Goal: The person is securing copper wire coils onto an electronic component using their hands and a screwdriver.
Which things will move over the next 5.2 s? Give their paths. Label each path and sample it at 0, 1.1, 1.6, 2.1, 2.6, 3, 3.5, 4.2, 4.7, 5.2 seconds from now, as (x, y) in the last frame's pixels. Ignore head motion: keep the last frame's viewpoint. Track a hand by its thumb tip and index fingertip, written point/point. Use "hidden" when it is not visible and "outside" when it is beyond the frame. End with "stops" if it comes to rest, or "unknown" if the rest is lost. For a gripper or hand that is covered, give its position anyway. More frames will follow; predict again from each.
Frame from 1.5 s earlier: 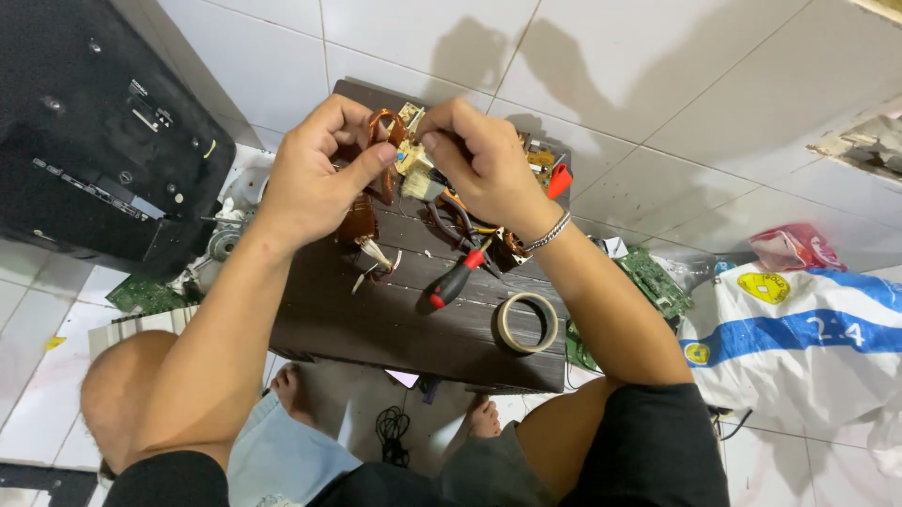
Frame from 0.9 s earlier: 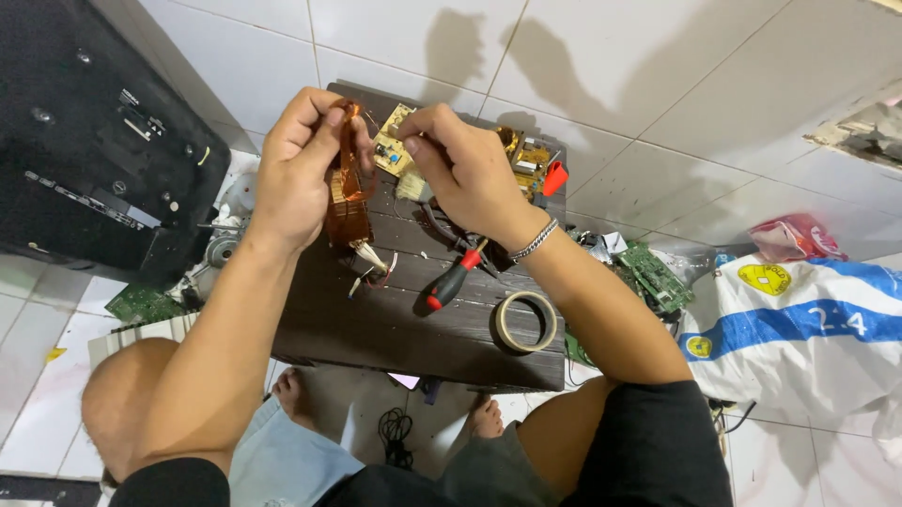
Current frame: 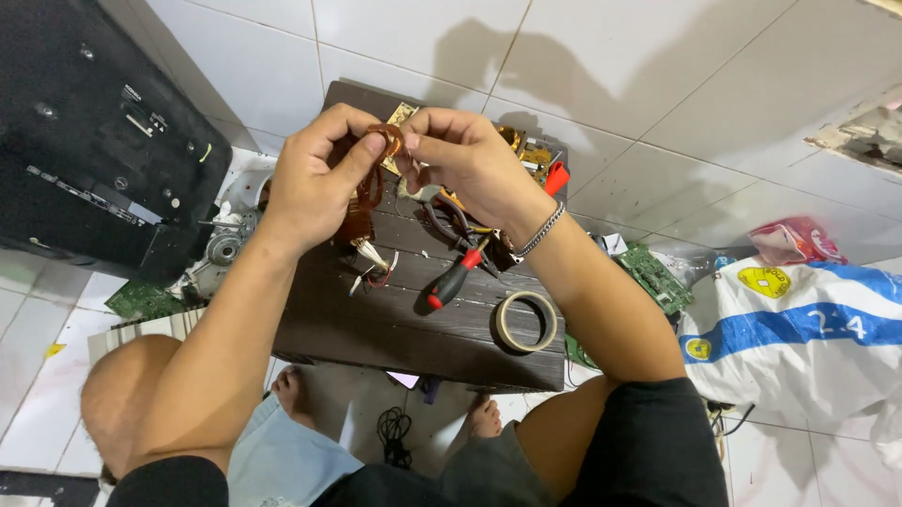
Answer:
copper wire coil loop: (376, 159) (364, 144) (379, 155) (377, 153) (381, 163) (381, 172) (378, 171) (381, 171) (384, 195) (371, 200)
left hand: (386, 142)/(392, 151) (362, 123)/(367, 124) (372, 125)/(389, 140) (372, 126)/(384, 133) (382, 143)/(388, 150) (384, 145)/(388, 154) (381, 141)/(385, 150) (385, 143)/(384, 146) (398, 157)/(403, 178) (394, 160)/(396, 177)
right hand: (404, 135)/(398, 144) (395, 156)/(397, 154) (409, 137)/(403, 143) (406, 147)/(396, 145) (407, 139)/(400, 150) (409, 144)/(404, 151) (407, 149)/(401, 148) (405, 148)/(404, 153) (433, 138)/(426, 136) (453, 113)/(447, 128)

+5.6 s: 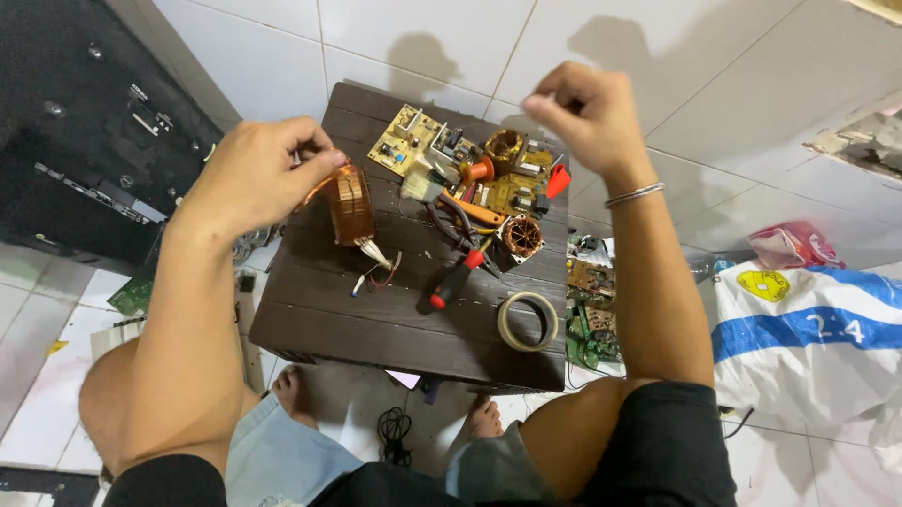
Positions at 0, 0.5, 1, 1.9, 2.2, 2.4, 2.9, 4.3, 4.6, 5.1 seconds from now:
copper wire coil loop: (316, 186) (317, 110) (288, 96) (284, 110) (270, 101) (305, 116) (380, 159) (400, 151) (398, 151) (251, 89)
left hand: (334, 160)/(325, 167) (318, 124)/(310, 112) (310, 107)/(274, 124) (270, 63)/(272, 89) (241, 50)/(256, 74) (280, 68)/(311, 87) (375, 117)/(389, 119) (415, 161)/(403, 127) (402, 162)/(385, 122) (256, 79)/(219, 52)
right hand: (525, 102)/(535, 105) (672, 38)/(691, 95) (701, 27)/(716, 91) (611, 78)/(629, 119) (611, 80)/(625, 125) (572, 106)/(584, 115) (409, 148)/(409, 143) (419, 143)/(413, 141) (424, 154)/(421, 150) (464, 163)/(457, 158)

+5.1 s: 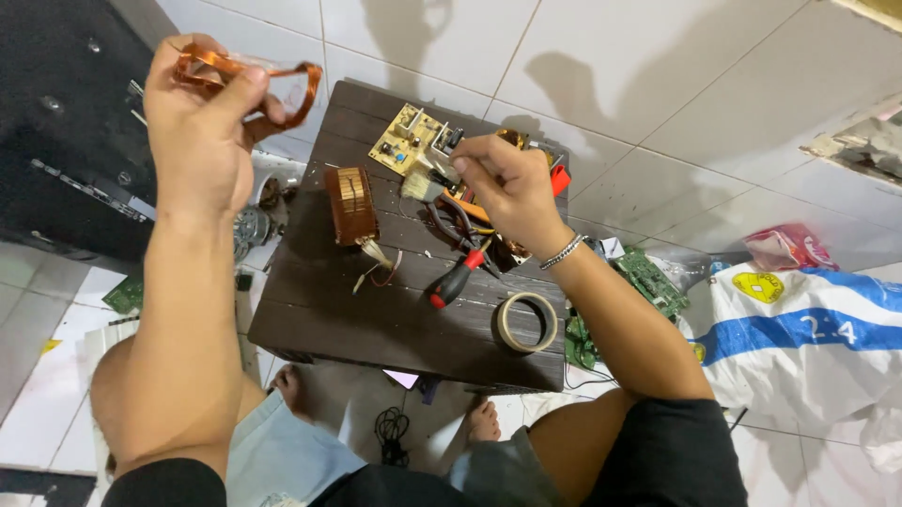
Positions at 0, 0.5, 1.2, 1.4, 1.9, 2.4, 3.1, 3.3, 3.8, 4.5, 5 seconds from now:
copper wire coil loop: (251, 87) (211, 71) (319, 102) (338, 109) (368, 103) (375, 118) (358, 124) (360, 126) (361, 128) (375, 131) (377, 133)
left hand: (256, 77)/(219, 50) (199, 46)/(166, 47) (317, 82)/(275, 85) (335, 93)/(298, 92) (361, 131)/(334, 79) (364, 114)/(359, 102) (351, 110)/(340, 111) (353, 112)/(346, 113) (352, 115)/(344, 115) (370, 126)/(358, 124) (371, 129)/(359, 129)
right hand: (463, 164)/(457, 160) (470, 163)/(463, 160) (407, 149)/(402, 150) (413, 145)/(412, 144) (428, 127)/(423, 92) (416, 141)/(409, 135) (396, 167)/(389, 152) (398, 164)/(393, 155) (397, 157)/(387, 149) (400, 154)/(393, 155) (400, 141)/(386, 139)

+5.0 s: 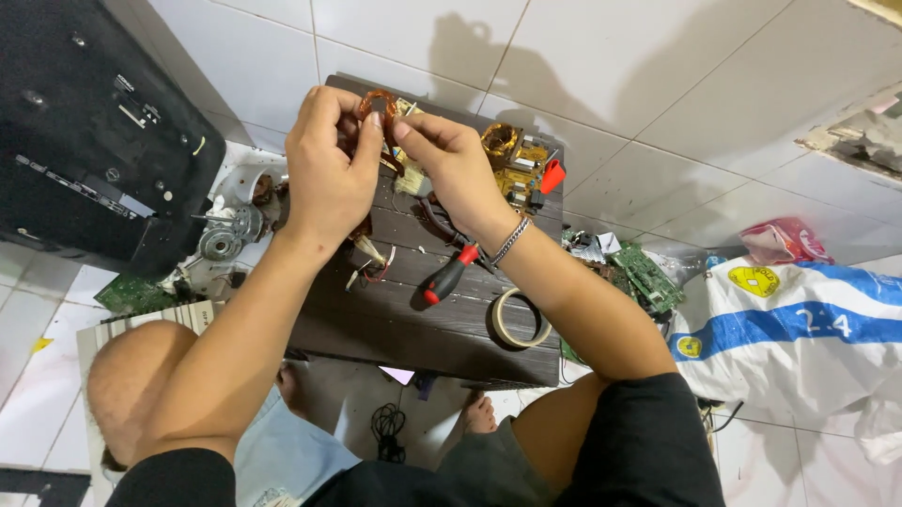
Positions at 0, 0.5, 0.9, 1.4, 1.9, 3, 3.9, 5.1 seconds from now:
copper wire coil loop: (379, 125) (374, 122) (369, 120) (367, 109) (369, 101) (466, 139) (422, 182) (398, 113)
left hand: (373, 122)/(361, 121) (363, 118)/(354, 115) (364, 115)/(357, 113) (357, 100)/(348, 99) (361, 80)/(346, 80) (454, 121)/(449, 112) (424, 173)/(406, 183) (417, 93)/(424, 83)
right hand: (402, 133)/(387, 131) (443, 112)/(427, 128) (394, 168)/(389, 158) (476, 159)/(472, 178) (674, 278)/(673, 280) (480, 178)/(470, 170) (588, 175)/(564, 168) (568, 220)/(556, 177)

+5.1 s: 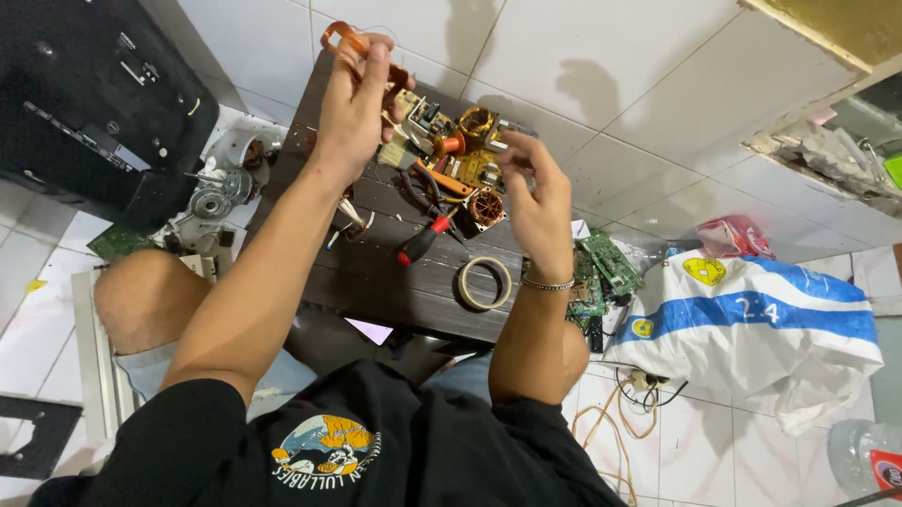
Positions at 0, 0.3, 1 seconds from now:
copper wire coil loop: (366, 68) (392, 83) (404, 100)
left hand: (381, 50)/(391, 44) (388, 63)/(415, 61) (394, 70)/(435, 94)
right hand: (510, 176)/(501, 138) (437, 141)/(415, 115) (427, 123)/(423, 121)

